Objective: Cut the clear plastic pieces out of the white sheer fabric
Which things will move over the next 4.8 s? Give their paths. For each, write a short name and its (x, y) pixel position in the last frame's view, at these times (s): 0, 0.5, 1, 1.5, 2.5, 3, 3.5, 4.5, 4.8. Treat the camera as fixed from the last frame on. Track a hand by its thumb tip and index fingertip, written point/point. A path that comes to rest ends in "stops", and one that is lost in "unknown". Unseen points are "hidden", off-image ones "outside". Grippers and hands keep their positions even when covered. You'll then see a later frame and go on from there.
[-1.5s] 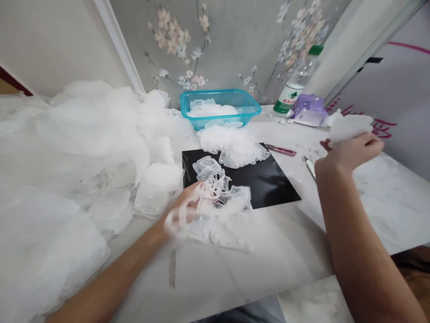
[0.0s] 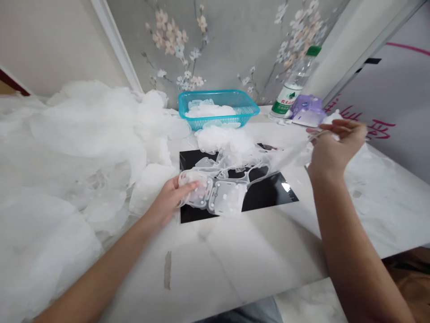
white craft knife: (316, 181) (316, 181) (316, 181) (316, 181) (316, 181) (316, 181) (302, 183) (250, 193) (251, 194)
white sheer fabric with clear plastic pieces: (220, 187) (216, 182) (218, 180) (215, 178) (227, 184) (224, 183) (224, 183) (217, 182) (217, 182)
clear square plastic piece: (196, 188) (200, 183) hidden hidden (209, 177) (208, 176) (210, 174) stops
left hand: (203, 183)/(203, 179) (208, 193)/(204, 177) (202, 178)/(202, 181) (206, 186)/(201, 183) (204, 186)/(203, 184) (201, 182)/(196, 176) (202, 182)/(204, 178) (207, 190)/(207, 174) (207, 191)/(208, 176)
right hand: (322, 137)/(335, 120) (213, 183)/(213, 185) (208, 187)/(208, 179) (209, 188)/(204, 190) (285, 144)/(286, 135) (301, 163)/(307, 161) unknown

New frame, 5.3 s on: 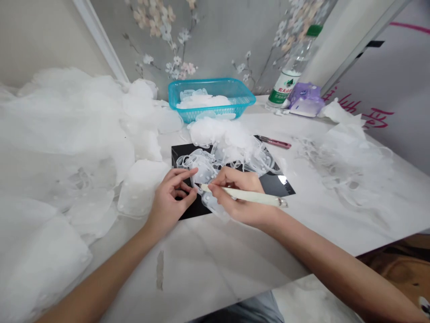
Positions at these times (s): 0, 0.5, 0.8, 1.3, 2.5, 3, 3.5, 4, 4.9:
white craft knife: (245, 196) (243, 193) (236, 201) (234, 190) (274, 154) stops
left hand: (199, 188)/(199, 171) (198, 187)/(199, 170) (198, 189)/(201, 172) (198, 190)/(202, 172) (192, 181)/(179, 165) (198, 188)/(192, 177) (195, 196)/(194, 186) (199, 187)/(196, 186) (199, 186)/(192, 179)
right hand: (211, 188)/(218, 195) (211, 186)/(218, 192) (208, 190)/(213, 197) (206, 186)/(210, 190) (283, 159)/(277, 149) (195, 198)/(194, 187) (212, 183)/(209, 183) (207, 190)/(202, 187) (207, 188)/(205, 191)

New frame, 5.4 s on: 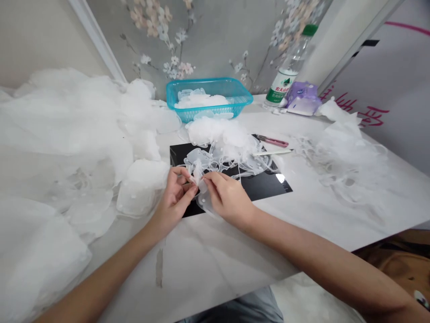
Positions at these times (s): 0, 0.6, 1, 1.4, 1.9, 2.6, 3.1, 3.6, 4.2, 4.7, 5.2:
white craft knife: (272, 153) (272, 153) (272, 153) (272, 153) (272, 153) (272, 153) (272, 153) (272, 153) (272, 153) (262, 158) (261, 160)
white sheer fabric with clear plastic pieces: (204, 177) (212, 188) (214, 183) (212, 188) (214, 187) (208, 186) (212, 171) (207, 176) (204, 185) (205, 178) (205, 174)
clear square plastic piece: (197, 171) (218, 167) (240, 150) (228, 166) (258, 150) hidden hidden hidden hidden hidden hidden
clear square plastic piece: hidden hidden hidden hidden hidden hidden (209, 164) (202, 166) (199, 181) (191, 170) (190, 163)
left hand: (198, 186)/(188, 182) (192, 182)/(187, 198) (177, 184)/(168, 202) (200, 186)/(196, 184) (189, 192)/(174, 201) (182, 172)/(177, 182) (199, 187)/(196, 178) (197, 182)/(199, 184) (196, 181)/(190, 183) (184, 174)/(177, 163) (195, 180)/(189, 161)
right hand: (208, 182)/(202, 184) (229, 156)/(229, 162) (252, 145)/(250, 151) (220, 158)/(221, 164) (250, 140)/(253, 143) (211, 182)/(215, 179) (220, 166)/(219, 156) (219, 158)/(220, 167) (213, 173)/(216, 178) (272, 161)/(260, 153) (270, 163)/(256, 159)

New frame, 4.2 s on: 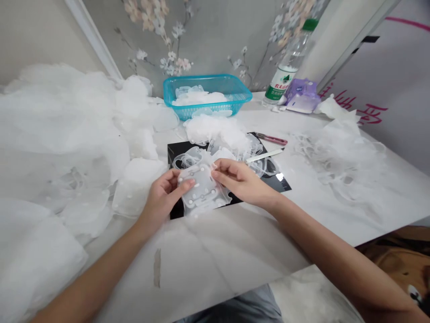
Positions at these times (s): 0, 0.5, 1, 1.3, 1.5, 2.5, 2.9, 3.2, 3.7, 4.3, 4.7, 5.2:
white craft knife: (265, 155) (261, 157) (260, 158) (275, 150) (277, 137) (263, 146) (247, 150) (242, 171) (239, 179) (242, 186) (243, 188) (238, 192)
white sheer fabric with clear plastic pieces: (202, 184) (203, 177) (203, 173) (204, 173) (203, 175) (200, 178) (199, 180) (199, 182) (199, 185) (199, 188) stops
clear square plastic piece: (197, 180) (189, 169) (188, 162) (190, 161) (190, 161) (187, 163) (188, 163) (190, 164) (193, 166) (195, 167) stops
left hand: (194, 180)/(188, 182) (181, 173)/(175, 162) (193, 179)/(186, 160) (188, 180)/(194, 170) (187, 177)/(190, 167) (191, 181)/(191, 171) (194, 184)/(193, 170) (198, 188)/(198, 171) (199, 189)/(200, 174) (200, 192)/(201, 176) stops
right hand: (211, 172)/(214, 177) (271, 159)/(259, 151) (268, 161)/(255, 157) (267, 154)/(266, 153) (271, 132)/(275, 135) (252, 125)/(254, 152) (228, 156)/(228, 155) (212, 183)/(210, 178) (210, 188)/(206, 187) (214, 192)/(209, 196) (216, 194)/(211, 199) (215, 196)/(208, 201)

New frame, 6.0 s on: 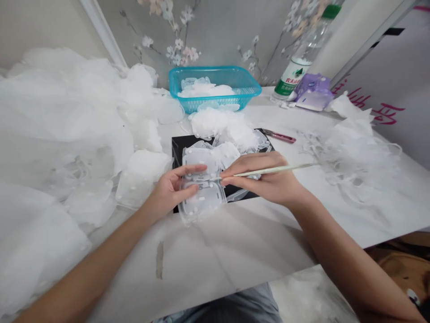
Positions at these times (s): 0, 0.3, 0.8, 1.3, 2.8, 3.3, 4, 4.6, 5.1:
white craft knife: (267, 170) (259, 176) (245, 189) (253, 188) (270, 149) stops
white sheer fabric with clear plastic pieces: (204, 182) (204, 182) (204, 183) (204, 184) (205, 185) (208, 185) (197, 196) (200, 196) (201, 193)
clear square plastic piece: (200, 161) (200, 161) (202, 162) (202, 162) (202, 172) (208, 171) (226, 160) hidden hidden
left hand: (204, 186)/(205, 168) (204, 186)/(206, 168) (205, 187)/(207, 170) (205, 189)/(208, 171) (202, 177)/(200, 163) (205, 184)/(200, 167) (195, 186)/(198, 194) (199, 172)/(195, 189) (198, 170)/(195, 187)
right hand: (228, 182)/(223, 184) (223, 184)/(218, 188) (222, 190)/(212, 195) (227, 190)/(218, 195) (211, 185)/(203, 185) (225, 163)/(219, 166) (240, 146)/(239, 152) (200, 204)/(197, 178) (206, 188)/(203, 182)

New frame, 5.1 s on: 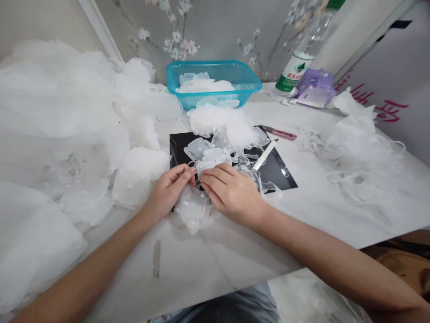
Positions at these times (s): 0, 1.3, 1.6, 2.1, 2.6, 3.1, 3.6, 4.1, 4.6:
white craft knife: (265, 155) (265, 156) (264, 157) (285, 138) (299, 113) (287, 153) (276, 169) (269, 180) (265, 190)
white sheer fabric with clear plastic pieces: (199, 192) (204, 190) (196, 186) (196, 189) (196, 194) (197, 198) (197, 202) stops
left hand: (196, 169)/(192, 186) (196, 173)/(197, 188) (195, 173)/(174, 175) (200, 177)/(190, 170) (202, 181)/(192, 176) (206, 188)/(197, 179) (210, 194)/(200, 182) (211, 195)/(204, 183) (211, 197)/(205, 183)
right hand: (204, 187)/(200, 181) (261, 152)/(272, 144) (262, 155)/(265, 148) (273, 133)/(283, 116) (273, 125)/(273, 105) (283, 127)/(252, 152) (229, 177)/(218, 185) (222, 185)/(212, 187) (220, 192)/(209, 192)

